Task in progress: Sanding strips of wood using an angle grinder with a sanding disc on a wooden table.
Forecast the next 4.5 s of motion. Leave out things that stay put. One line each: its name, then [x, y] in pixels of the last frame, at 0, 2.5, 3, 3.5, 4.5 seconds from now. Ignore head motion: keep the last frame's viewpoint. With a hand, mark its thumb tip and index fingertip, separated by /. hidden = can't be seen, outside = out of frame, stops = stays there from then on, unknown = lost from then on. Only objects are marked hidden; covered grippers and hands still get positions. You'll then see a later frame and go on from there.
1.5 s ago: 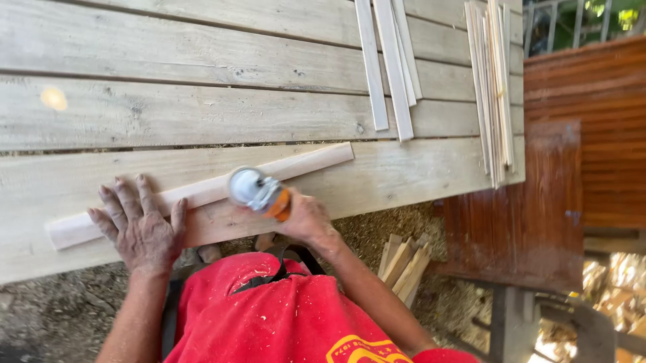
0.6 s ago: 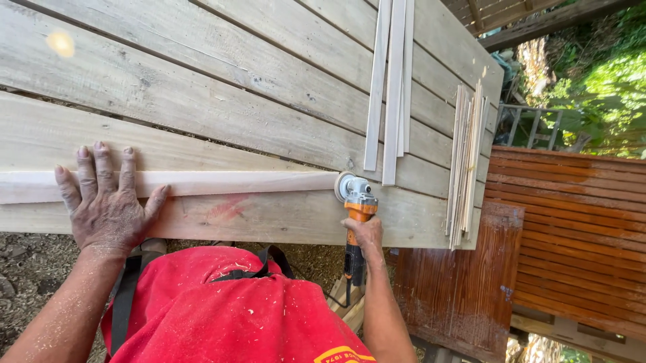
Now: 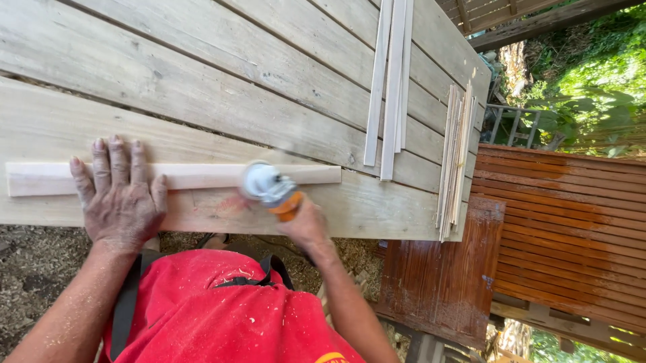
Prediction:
orange and silver angle grinder: [278, 195] hidden hidden [402, 272] [299, 222]
pale wood strip: [176, 176] hidden [418, 104] stops
pale wood strip: hidden [445, 162] [380, 199] [351, 199] [268, 197]
left hand: [163, 177]/[135, 139] [418, 217]/[409, 210] [334, 200]/[320, 195] unknown

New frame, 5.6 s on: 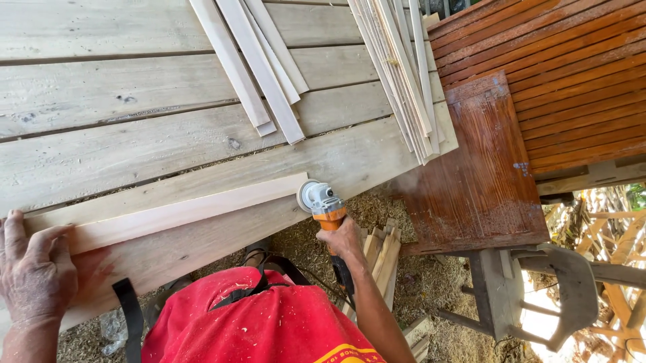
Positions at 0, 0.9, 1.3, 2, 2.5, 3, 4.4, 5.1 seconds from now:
orange and silver angle grinder: [326, 212] [256, 220] [200, 225] [369, 216] [352, 227] [282, 210] [327, 208] [292, 218]
pale wood strip: [161, 217] [154, 224] [151, 219] [146, 218] [147, 223] [148, 227] [162, 246] [162, 241]
left hand: [64, 236]/[69, 230] [89, 235]/[98, 233] [70, 232]/[70, 221] [167, 221]/[163, 191] [129, 175]/[137, 174] [116, 259]/[124, 273] [121, 258]/[76, 241] [124, 260]/[78, 237]
right hand: [322, 235]/[335, 224] [263, 248]/[275, 221] [217, 255]/[227, 221] [352, 230]/[360, 225] [333, 240]/[340, 237] [274, 241]/[290, 224] [326, 234]/[339, 219] [297, 244]/[308, 221]

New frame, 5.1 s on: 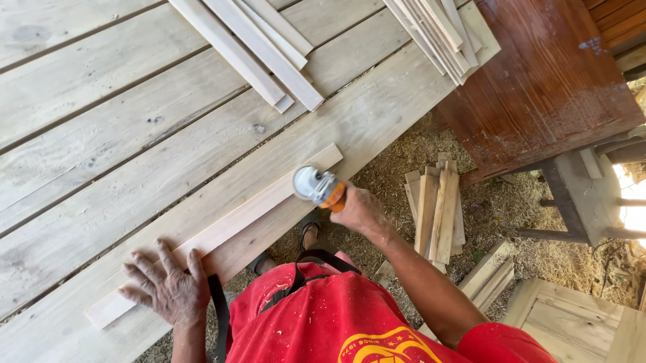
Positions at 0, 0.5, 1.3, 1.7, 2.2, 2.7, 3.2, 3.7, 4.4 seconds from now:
orange and silver angle grinder: [325, 191] [265, 226] [390, 172] [349, 163] [260, 209] [278, 200] [334, 171] [357, 173] [365, 168]
left hand: [192, 255]/[153, 243] [187, 260]/[158, 245] [178, 251]/[159, 248] [155, 267]/[138, 258] [151, 267]/[144, 250] [151, 266]/[140, 254] [146, 274]/[134, 266] [148, 272]/[136, 265] [144, 269]/[135, 263]
right hand: [335, 214]/[341, 191] [290, 247]/[289, 218] [381, 194]/[388, 185] [350, 190]/[363, 173] [283, 228]/[283, 199] [297, 225]/[299, 193] [342, 197]/[349, 184] [360, 199]/[369, 185] [363, 192]/[375, 178]

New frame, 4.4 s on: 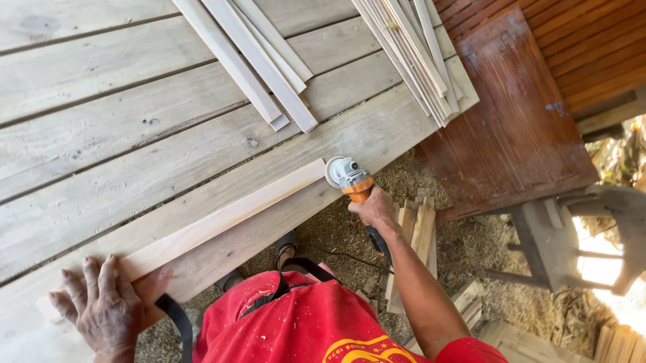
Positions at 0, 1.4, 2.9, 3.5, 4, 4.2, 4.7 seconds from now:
orange and silver angle grinder: [354, 185] [282, 209] [333, 207] [269, 224] [305, 213] [325, 208] [356, 197]
pale wood strip: [190, 236] [183, 233] [186, 248] [218, 230] [216, 238] stops
left hand: [121, 271]/[110, 265] [115, 266]/[103, 254] [199, 248]/[203, 258] [199, 248]/[178, 226] [208, 248]/[160, 230] [207, 250]/[159, 231] [205, 254]/[156, 237]
right hand: [352, 207]/[363, 195] [298, 237]/[302, 206] [325, 236]/[331, 220] [284, 257]/[289, 224] [317, 247]/[322, 219] [333, 239]/[339, 213] [360, 224]/[366, 207]

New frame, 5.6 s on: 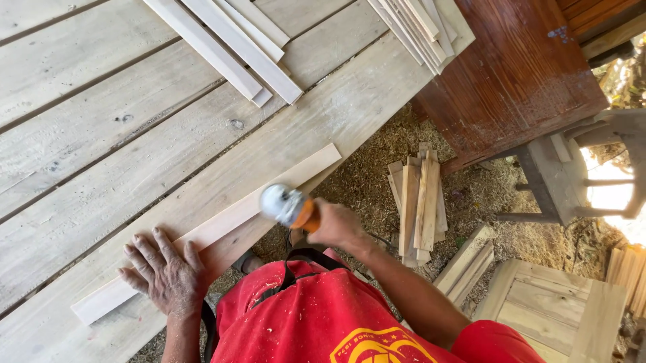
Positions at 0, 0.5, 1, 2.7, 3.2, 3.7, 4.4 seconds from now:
orange and silver angle grinder: [293, 209] [313, 199] [363, 170] hidden hidden hidden [367, 159]
pale wood strip: [210, 232] [210, 231] [214, 230] hidden hidden [217, 24] [217, 24]
wood strip with dark streak: hidden hidden hidden hidden [316, 3] [306, 59] [202, 209]
left hand: [190, 242]/[152, 230] [206, 242]/[153, 228] [203, 243]/[147, 232] [393, 85]/[390, 89] [376, 80]/[373, 85] [295, 142]/[275, 136] [133, 250]/[92, 232]
right hand: [310, 238]/[313, 206] [327, 231]/[330, 203] [368, 198]/[373, 179] unknown

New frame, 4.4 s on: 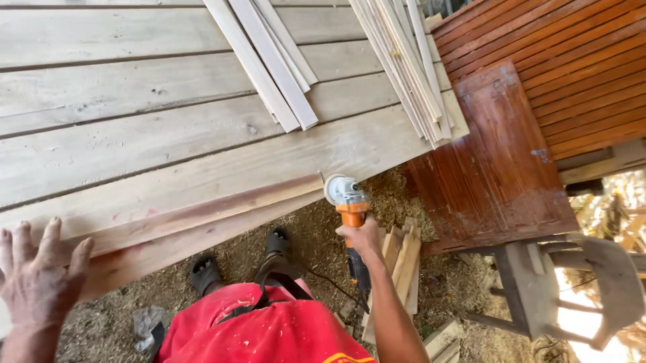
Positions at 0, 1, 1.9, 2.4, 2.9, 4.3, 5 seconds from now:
orange and silver angle grinder: [351, 210] [205, 234] [309, 200] [343, 197] [351, 207] [231, 233] [179, 241]
wood strip with dark streak: [177, 220] [170, 226] [181, 224] [186, 222] [188, 225] [114, 256] [111, 265]
left hand: [89, 243]/[54, 215] [96, 243]/[59, 225] [89, 243]/[47, 230] [93, 243]/[49, 232] [95, 248]/[55, 236] [38, 281]/outside [27, 296]/outside
right hand: [340, 229]/[351, 222] [230, 267]/[234, 228] [313, 232]/[320, 209] [336, 222]/[346, 207] [340, 232]/[349, 224] [243, 267]/[249, 230] [198, 271]/[199, 239]

